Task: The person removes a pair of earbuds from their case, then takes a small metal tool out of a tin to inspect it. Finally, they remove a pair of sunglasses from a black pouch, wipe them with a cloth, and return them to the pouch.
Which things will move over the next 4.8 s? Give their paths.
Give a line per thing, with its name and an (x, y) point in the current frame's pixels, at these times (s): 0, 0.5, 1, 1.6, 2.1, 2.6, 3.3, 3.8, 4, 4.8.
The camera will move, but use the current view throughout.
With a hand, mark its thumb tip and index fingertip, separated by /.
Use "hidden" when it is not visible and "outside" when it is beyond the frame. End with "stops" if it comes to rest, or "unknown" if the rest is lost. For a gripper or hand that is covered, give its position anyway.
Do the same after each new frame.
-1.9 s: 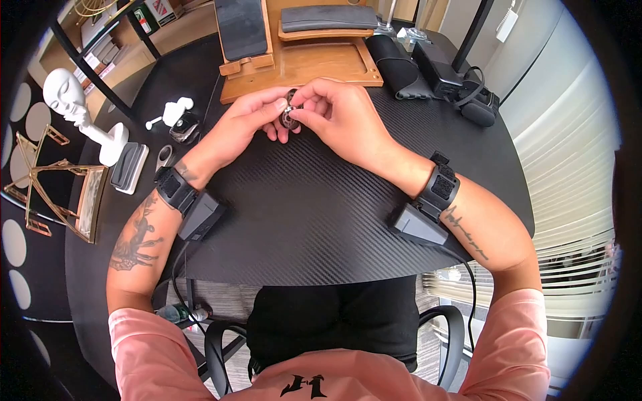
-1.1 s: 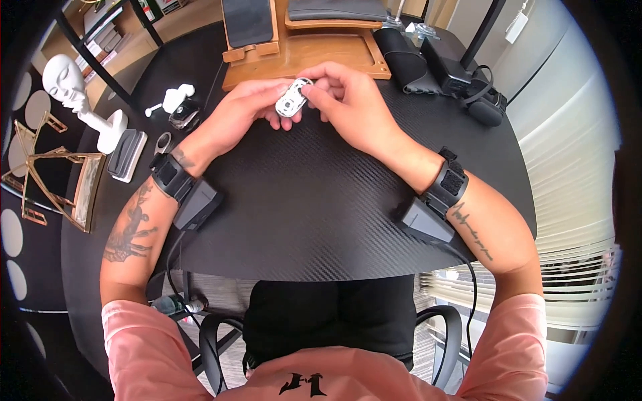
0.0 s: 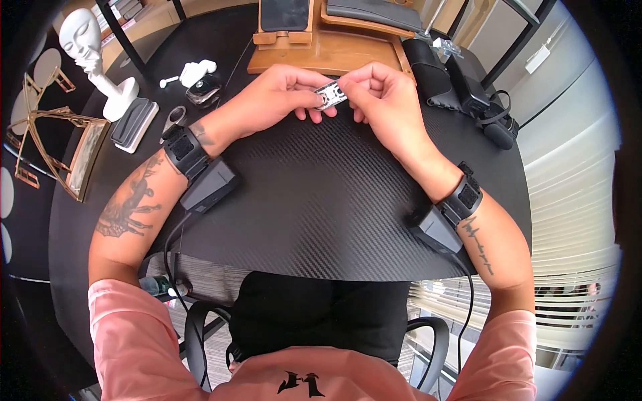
small shiny metal gadget: (330, 95) (326, 82) (329, 86) (331, 92) stops
left hand: (324, 99)/(337, 98) (321, 87)/(335, 71) (323, 86)/(335, 68) (325, 88)/(337, 77) (325, 88)/(337, 81) (324, 85)/(336, 78) (322, 86)/(334, 79) stops
right hand: (342, 82)/(344, 86) (334, 89)/(330, 72) (338, 93)/(344, 81) (336, 101)/(341, 88) (337, 101)/(341, 89) (337, 100)/(340, 89) stops

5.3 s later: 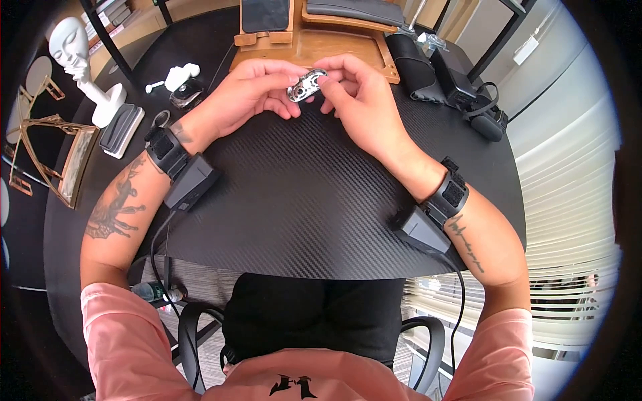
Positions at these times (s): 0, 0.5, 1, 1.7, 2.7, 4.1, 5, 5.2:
left hand: (293, 76)/(311, 78) (297, 75)/(303, 71) (300, 85)/(305, 78) (303, 82)/(308, 79) (301, 88)/(307, 75) (296, 72)/(304, 61) (298, 78)/(306, 68) (298, 77)/(306, 66)
right hand: (319, 85)/(319, 73) (313, 97)/(320, 72) (309, 101)/(316, 77) (309, 97)/(315, 77) (312, 92)/(313, 80) (313, 93)/(312, 71) (314, 93)/(315, 70) (321, 84)/(316, 72)

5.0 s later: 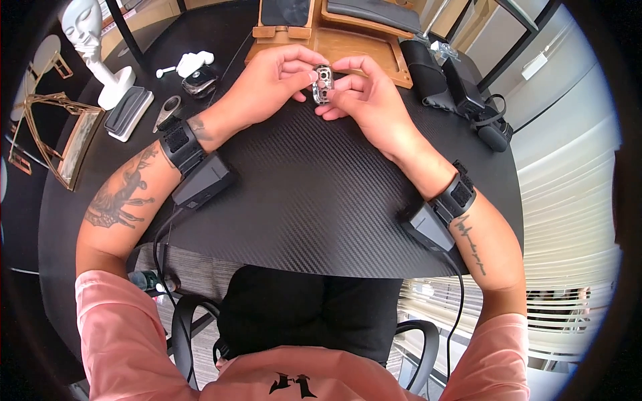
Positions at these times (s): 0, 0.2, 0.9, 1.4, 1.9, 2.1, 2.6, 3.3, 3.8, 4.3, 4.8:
left hand: (318, 75)/(325, 65) (317, 74)/(325, 64) (323, 93)/(328, 71) (323, 97)/(328, 73) (322, 104)/(325, 80) (324, 104)/(325, 80) (326, 113)/(338, 71) (324, 112)/(333, 72) (329, 111)/(333, 75) (325, 110)/(332, 72) (323, 111)/(330, 73)
right hand: (332, 91)/(334, 68) (340, 83)/(335, 70) (344, 78)/(338, 73) (339, 82)/(338, 81) (334, 87)/(337, 86) (334, 86)/(337, 86) (334, 91)/(336, 83) (337, 94)/(342, 85) (337, 92)/(343, 84) (337, 94)/(340, 85) (335, 92)/(338, 85)

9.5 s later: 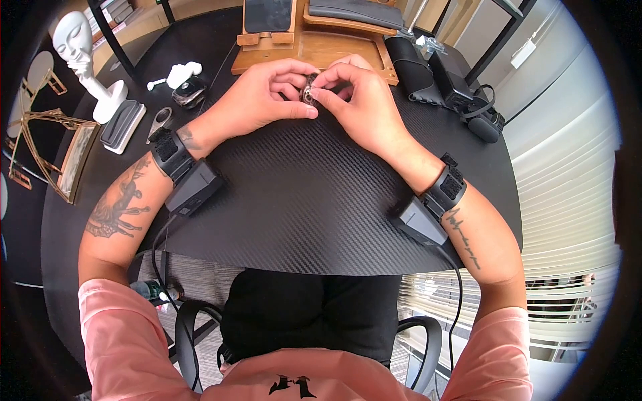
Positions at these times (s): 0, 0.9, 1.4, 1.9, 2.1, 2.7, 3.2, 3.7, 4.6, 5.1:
small shiny metal gadget: (309, 90) (308, 91) (325, 77) (287, 43) (189, 68) (162, 96) stops
black leather glasses pouch: (411, 70) (411, 70) (411, 70) (411, 70) (411, 70) (411, 70) (411, 70) (414, 69) (397, 86) (315, 73)
left hand: (311, 113)/(318, 78) (309, 114)/(317, 78) (309, 104)/(316, 81) (305, 100)/(307, 94) (308, 99)/(311, 96) (309, 100)/(316, 94) (307, 94)/(316, 91) (305, 92)/(314, 91) (305, 80)/(315, 88) (305, 71)/(315, 68)
right hand: (318, 94)/(320, 85) (319, 94)/(322, 86) (329, 80)/(331, 75) (279, 43)/(281, 39) (177, 67)/(179, 61) (229, 18)/(239, 14) (462, 67)/(464, 67) (440, 64)/(450, 66) (408, 65)/(433, 84) (343, 73)/(353, 90)

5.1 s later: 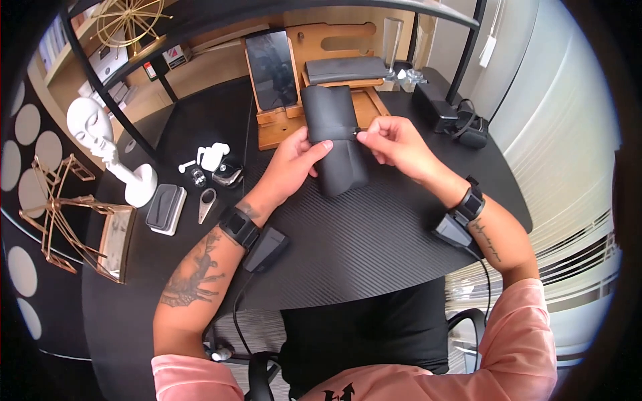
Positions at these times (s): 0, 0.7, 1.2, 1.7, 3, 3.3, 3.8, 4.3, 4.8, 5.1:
black leather glasses pouch: (334, 139) (334, 149) (334, 160) (342, 132) (341, 128) (341, 129) (337, 126) (328, 123) (336, 130) (332, 128)
dark-framed sunglasses: hidden hidden hidden hidden (357, 141) (357, 141) (351, 140) (338, 135) (342, 147) (339, 144)
left hand: (328, 142)/(332, 136) (326, 151)/(333, 138) (304, 130)/(318, 148) (313, 141)/(283, 113) (299, 121)/(316, 123) (298, 119)/(316, 132) (293, 120)/(320, 128) (286, 114)/(313, 115) (287, 116)/(316, 134) (287, 117)/(312, 133)
right hand: (359, 139)/(368, 150) (364, 148)/(363, 148) (355, 156)/(364, 161) (375, 137)/(365, 138) (377, 148)/(364, 128) (379, 152)/(365, 132) (374, 146)/(359, 131) (372, 131)/(399, 98) (370, 140)/(371, 128) (373, 139)/(374, 131)

